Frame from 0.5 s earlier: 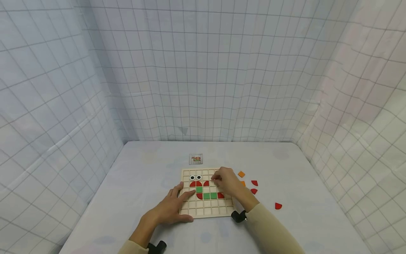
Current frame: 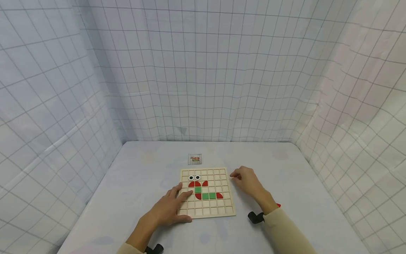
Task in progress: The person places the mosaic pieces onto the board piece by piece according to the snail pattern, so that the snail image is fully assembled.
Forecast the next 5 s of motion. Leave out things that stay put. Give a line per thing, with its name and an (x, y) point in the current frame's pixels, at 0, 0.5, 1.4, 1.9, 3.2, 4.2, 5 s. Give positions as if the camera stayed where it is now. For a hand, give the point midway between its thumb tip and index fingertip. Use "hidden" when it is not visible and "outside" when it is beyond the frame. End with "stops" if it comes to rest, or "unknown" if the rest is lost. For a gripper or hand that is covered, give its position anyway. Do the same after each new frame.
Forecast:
red quarter-circle tile: hidden hidden (252, 181) (248, 180) (209, 188) (206, 189) (205, 189)
right hand: (226, 178) (242, 181) (244, 184) (240, 182) (201, 191) stops

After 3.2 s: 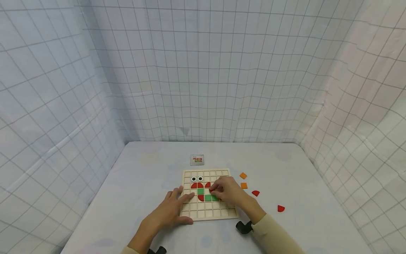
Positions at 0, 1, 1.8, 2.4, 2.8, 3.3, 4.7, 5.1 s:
orange square tile: (244, 186) (244, 186) (244, 186) (244, 186) (244, 186) (244, 186) (240, 186) (232, 186)
right hand: (204, 192) (200, 192) (202, 190) (219, 184) (230, 184) (235, 187) (232, 187) (225, 187)

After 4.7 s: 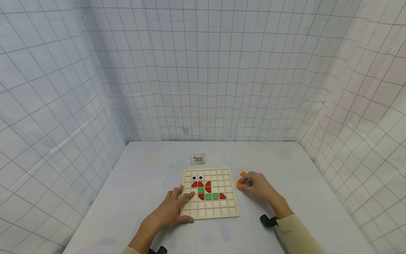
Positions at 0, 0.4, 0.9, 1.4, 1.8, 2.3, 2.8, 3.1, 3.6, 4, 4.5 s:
orange square tile: (240, 185) (232, 185) (221, 184) (216, 184) stops
right hand: (232, 186) (225, 186) (214, 186) (209, 186) (209, 185) (209, 184) (211, 182) (217, 178) (230, 172) (237, 174) (238, 176)

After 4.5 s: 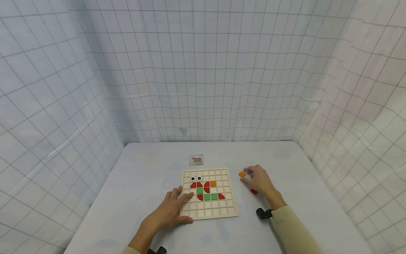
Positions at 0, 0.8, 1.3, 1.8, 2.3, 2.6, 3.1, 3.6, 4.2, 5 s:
orange square tile: (242, 174) (241, 174) (239, 175) (236, 177) (230, 183) (225, 185) (218, 189) (215, 190) stops
right hand: (236, 176) (235, 176) (233, 176) (229, 179) (224, 185) (217, 187) (211, 191) stops

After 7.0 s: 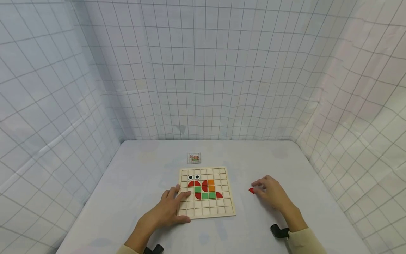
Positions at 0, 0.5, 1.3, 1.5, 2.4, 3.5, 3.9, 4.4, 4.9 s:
red quarter-circle tile: (252, 190) (251, 190) (244, 188) (241, 187) (220, 180) (218, 183) stops
right hand: (247, 189) (244, 191) (236, 190) (233, 189) (212, 180) (213, 185) (213, 184) (219, 183) (243, 188)

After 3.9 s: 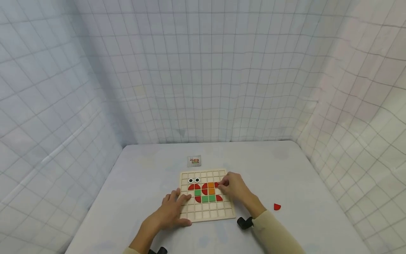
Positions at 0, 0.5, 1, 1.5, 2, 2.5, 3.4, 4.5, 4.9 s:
red quarter-circle tile: (277, 207) (277, 207) (277, 207) (277, 207) (273, 201) (265, 199) (234, 189) (219, 191) (218, 191)
right hand: (213, 187) (218, 186) (242, 190) (266, 204) (263, 203) (255, 200) (226, 191) (212, 192) (212, 192)

